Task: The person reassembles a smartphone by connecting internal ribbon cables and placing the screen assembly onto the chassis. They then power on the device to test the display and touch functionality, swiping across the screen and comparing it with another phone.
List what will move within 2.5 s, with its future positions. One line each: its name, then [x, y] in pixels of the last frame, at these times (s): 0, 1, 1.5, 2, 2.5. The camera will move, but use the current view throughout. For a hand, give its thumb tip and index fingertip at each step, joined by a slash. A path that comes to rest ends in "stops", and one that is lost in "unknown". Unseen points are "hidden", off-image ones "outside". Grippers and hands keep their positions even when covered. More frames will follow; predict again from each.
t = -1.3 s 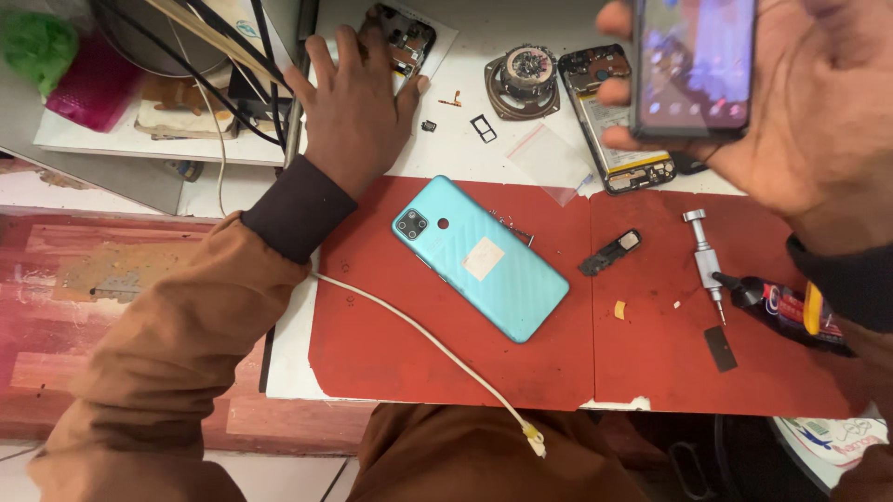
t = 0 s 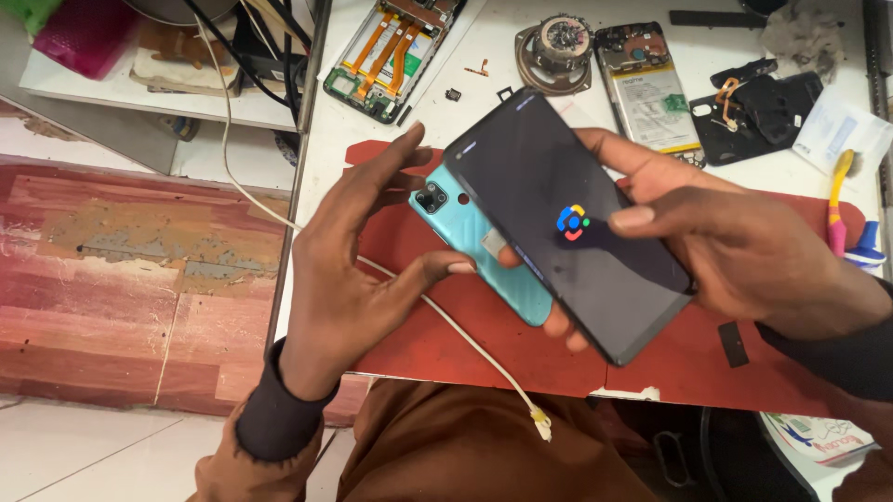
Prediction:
black smartphone with lit screen: [569, 223] [572, 287] [659, 270] [420, 238] [300, 236]
opened phone chassis with silver and yellow battery: [647, 95] [647, 95] [647, 95] [647, 95] [717, 92]
left hand: [474, 266]/[417, 135] [471, 280]/[427, 193] [500, 286]/[487, 187] [393, 205]/[447, 196] [190, 221]/[319, 188]
right hand: [618, 225]/[525, 151] [657, 324]/[547, 180] [752, 250]/[643, 153] [634, 126]/[701, 99] [697, 140]/[765, 73]

